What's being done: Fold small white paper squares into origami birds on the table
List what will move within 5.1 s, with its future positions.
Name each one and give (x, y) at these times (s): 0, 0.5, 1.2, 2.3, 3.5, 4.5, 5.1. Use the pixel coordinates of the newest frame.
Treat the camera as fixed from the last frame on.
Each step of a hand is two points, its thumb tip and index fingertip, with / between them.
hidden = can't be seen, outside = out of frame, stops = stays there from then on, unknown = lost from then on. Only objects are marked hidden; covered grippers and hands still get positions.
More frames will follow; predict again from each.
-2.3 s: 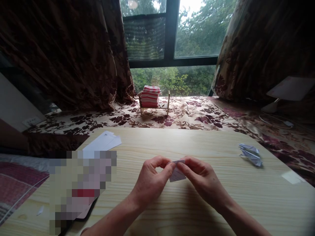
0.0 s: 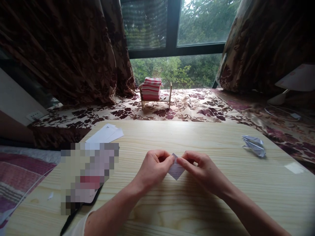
small folded white paper: (176, 167) (175, 170) (173, 170) (168, 176) (165, 177) (167, 180) (167, 184)
left hand: (176, 156)/(175, 167) (174, 181)/(176, 169) (174, 180)/(175, 165) (161, 198)/(168, 192) (168, 214)/(172, 186) (169, 214)/(174, 188) (163, 221)/(164, 188)
right hand: (177, 159)/(185, 171) (188, 168)/(177, 164) (183, 168)/(175, 163) (198, 175)/(176, 165) (184, 185)/(168, 174) (187, 187)/(173, 179) (186, 188)/(171, 182)

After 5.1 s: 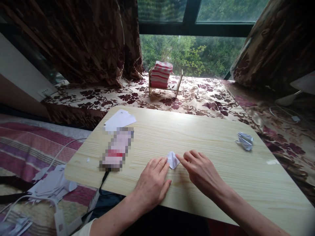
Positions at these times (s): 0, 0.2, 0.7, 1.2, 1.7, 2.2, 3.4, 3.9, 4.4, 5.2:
small folded white paper: (173, 160) (170, 160) (174, 163) (172, 164) (171, 169) (168, 172) (169, 173) (172, 172) stops
left hand: (170, 180)/(171, 162) (169, 180)/(171, 163) (171, 168)/(175, 163) (170, 164)/(171, 162) (170, 183)/(174, 176) (168, 189)/(172, 182) (169, 188)/(174, 178) (170, 187)/(175, 175) (171, 186)/(178, 176) (172, 186)/(178, 175)
right hand: (186, 164)/(176, 159) (181, 157)/(171, 153) (182, 165)/(178, 159) (179, 163)/(173, 156) (180, 173)/(182, 176) (176, 174)/(176, 177) (182, 179)/(174, 177) (189, 186)/(177, 178) (189, 188)/(179, 179) (182, 177)/(182, 183)

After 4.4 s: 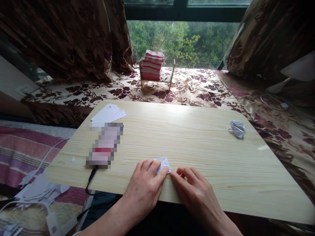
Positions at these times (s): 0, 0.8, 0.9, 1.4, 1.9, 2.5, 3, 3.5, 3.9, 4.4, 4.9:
small folded white paper: (164, 165) (164, 164) (164, 164) (163, 164) (163, 164) (163, 164) (163, 165) (164, 165) (166, 170) (167, 174) (166, 175)
right hand: (181, 181)/(170, 172) (173, 170)/(174, 176) (174, 170)/(173, 176) (173, 170)/(174, 176) (171, 168)/(173, 173) (172, 167)/(173, 173) (171, 167)/(173, 173) (176, 178)/(167, 170) (192, 170)/(183, 161) (174, 183)/(170, 174) (173, 178)/(169, 176)

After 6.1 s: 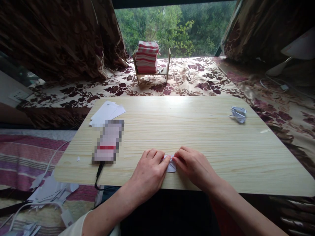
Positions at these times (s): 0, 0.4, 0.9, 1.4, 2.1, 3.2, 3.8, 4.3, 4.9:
left hand: (167, 167)/(172, 157) (168, 166)/(173, 157) (167, 170)/(174, 161) (168, 172)/(175, 163) (167, 172)/(173, 163) (166, 172)/(174, 163) (165, 171)/(173, 162) (165, 174)/(173, 165) (163, 173)/(171, 164)
right hand: (175, 157)/(177, 163) (174, 157)/(176, 162) (174, 156)/(176, 162) (175, 156)/(176, 162) (183, 170)/(171, 159) (185, 173)/(172, 161) (188, 176)/(171, 161) (190, 168)/(173, 154) (185, 156)/(180, 151)

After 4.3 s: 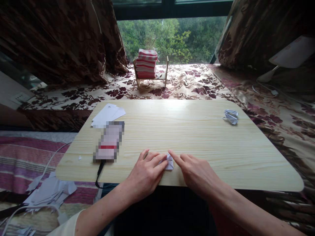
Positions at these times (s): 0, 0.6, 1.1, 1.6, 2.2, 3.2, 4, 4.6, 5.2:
left hand: (163, 170)/(170, 162) (162, 169)/(169, 161) (164, 165)/(170, 157) (163, 166)/(170, 159) (163, 165)/(170, 160) (163, 166)/(171, 159) (161, 171)/(171, 161) (162, 165)/(167, 156) (160, 169)/(168, 163)
right hand: (186, 165)/(170, 152) (182, 154)/(177, 149) (173, 156)/(172, 157) (172, 156)/(174, 160) (172, 155)/(173, 159) (181, 168)/(168, 156) (187, 160)/(177, 151) (175, 162)/(173, 156) (171, 163)/(172, 162)

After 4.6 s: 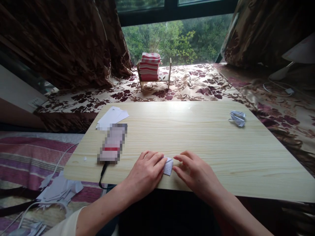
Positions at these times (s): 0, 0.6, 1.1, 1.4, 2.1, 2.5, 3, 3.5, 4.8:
left hand: (163, 168)/(168, 160) (161, 173)/(169, 167) (160, 174)/(168, 168) (160, 175)/(168, 169) (160, 175)/(168, 169) (159, 175)/(167, 168) (163, 175)/(169, 168) (163, 176)/(170, 167) (165, 177)/(171, 169)
right hand: (176, 166)/(174, 160) (172, 167)/(173, 166) (170, 168)/(173, 170) (170, 168)/(172, 171) (171, 171)/(169, 171) (171, 174)/(167, 172) (173, 178)/(167, 171) (178, 180)/(170, 172) (174, 175)/(170, 173)

